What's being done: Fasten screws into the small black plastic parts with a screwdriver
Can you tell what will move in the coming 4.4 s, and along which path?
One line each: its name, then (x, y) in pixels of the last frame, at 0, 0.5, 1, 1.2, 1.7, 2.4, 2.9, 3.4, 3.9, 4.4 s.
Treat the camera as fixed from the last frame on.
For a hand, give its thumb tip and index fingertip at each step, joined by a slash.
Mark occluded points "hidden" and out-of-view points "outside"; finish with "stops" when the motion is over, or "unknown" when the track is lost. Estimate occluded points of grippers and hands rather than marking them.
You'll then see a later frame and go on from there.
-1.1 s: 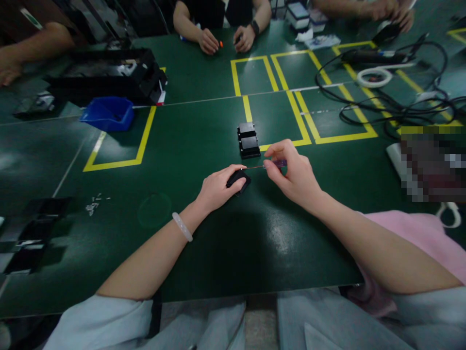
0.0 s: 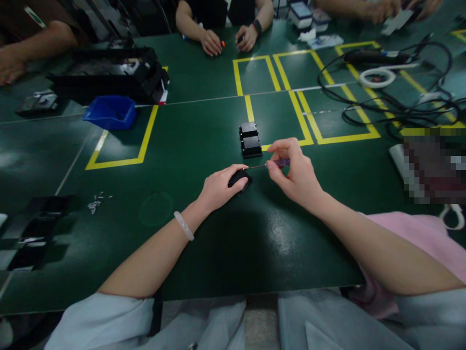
right hand: (269, 164)/(269, 154) (266, 163)/(267, 157) (268, 164)/(268, 156) (267, 165)/(268, 156) (266, 163)/(269, 158) (268, 165)/(268, 156) (263, 166)/(269, 166) (262, 166)/(270, 168) (265, 163)/(272, 164) (265, 163)/(273, 168)

